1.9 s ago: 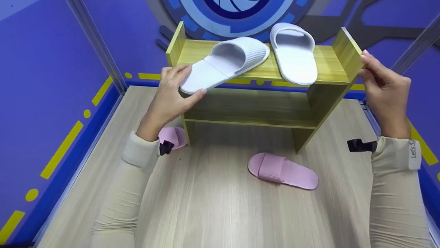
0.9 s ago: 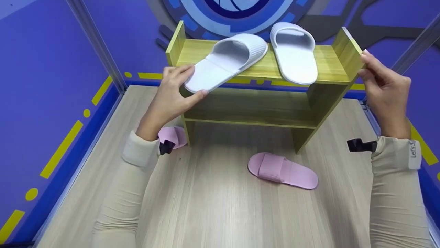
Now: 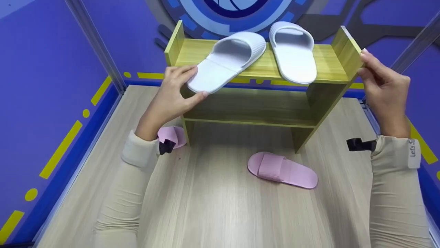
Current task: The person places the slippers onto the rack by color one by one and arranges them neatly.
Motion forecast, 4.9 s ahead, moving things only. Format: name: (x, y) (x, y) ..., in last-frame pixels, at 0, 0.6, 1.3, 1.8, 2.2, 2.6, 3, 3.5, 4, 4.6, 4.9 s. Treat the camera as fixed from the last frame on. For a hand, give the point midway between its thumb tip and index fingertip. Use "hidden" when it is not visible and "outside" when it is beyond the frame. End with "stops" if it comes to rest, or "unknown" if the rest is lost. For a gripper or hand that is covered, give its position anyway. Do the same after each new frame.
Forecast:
white slipper: (227, 61) (229, 60) (230, 59) (234, 56) (235, 55) (239, 53) (242, 52) (244, 49) stops
left hand: (206, 84) (211, 83) (212, 82) (220, 81) (223, 79) (229, 78) (234, 77) (240, 76) stops

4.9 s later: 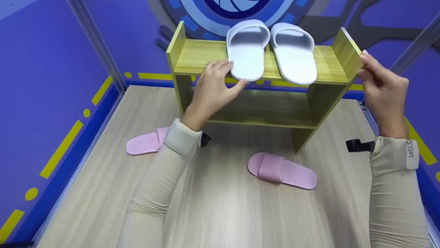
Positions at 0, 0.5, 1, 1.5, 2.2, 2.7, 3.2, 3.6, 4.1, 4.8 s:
left hand: (243, 76) (237, 74) (226, 76) (214, 102) (183, 126) (173, 132) (164, 137) (159, 138) (154, 142) (151, 146)

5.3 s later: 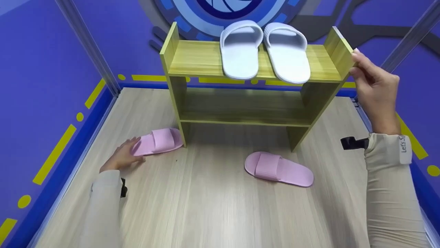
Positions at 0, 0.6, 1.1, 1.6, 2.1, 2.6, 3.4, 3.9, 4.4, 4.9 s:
pink slipper: (153, 143) (154, 142) (154, 145) (153, 150) (156, 155) (157, 155) (164, 155) (175, 153) (191, 152) (202, 149)
left hand: (146, 150) (145, 149) (142, 153) (141, 157) (143, 161) (142, 162) (147, 157) (158, 155) (170, 156) (180, 154)

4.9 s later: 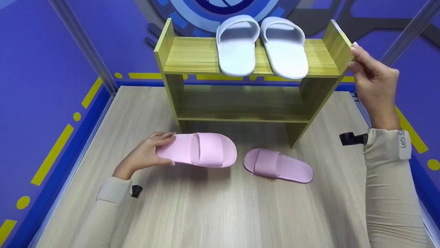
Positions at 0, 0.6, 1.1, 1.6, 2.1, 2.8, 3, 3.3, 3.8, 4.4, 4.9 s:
pink slipper: (196, 149) (205, 131) (211, 123) (214, 115) (215, 117) (219, 113) (222, 111) (224, 110) (225, 106) (228, 105) (228, 103)
left hand: (178, 152) (184, 143) (195, 137) (200, 130) (200, 130) (208, 128) (212, 126) (212, 126) (219, 124) (221, 124) (227, 123)

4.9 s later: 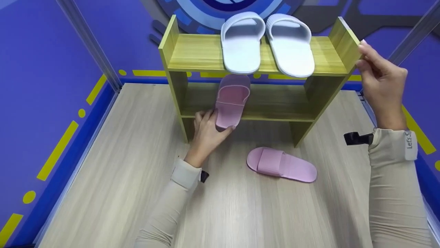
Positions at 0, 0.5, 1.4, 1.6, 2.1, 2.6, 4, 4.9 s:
left hand: (230, 121) (231, 120) (231, 116) (227, 114) (213, 95) (186, 73) (170, 49) (170, 50)
right hand: (359, 57) (358, 57) (359, 56) (358, 57) (361, 57) (358, 78) (301, 158) (297, 172)

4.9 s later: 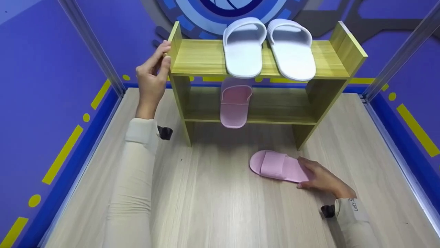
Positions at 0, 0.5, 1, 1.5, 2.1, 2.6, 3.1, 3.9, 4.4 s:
pink slipper: (285, 168) (285, 167) (285, 168) (284, 168) (284, 166) (283, 163) (283, 161) (285, 152) (287, 143)
right hand: (300, 175) (300, 175) (300, 175) (300, 175) (300, 174) (300, 172) (301, 169) (304, 161) (309, 156)

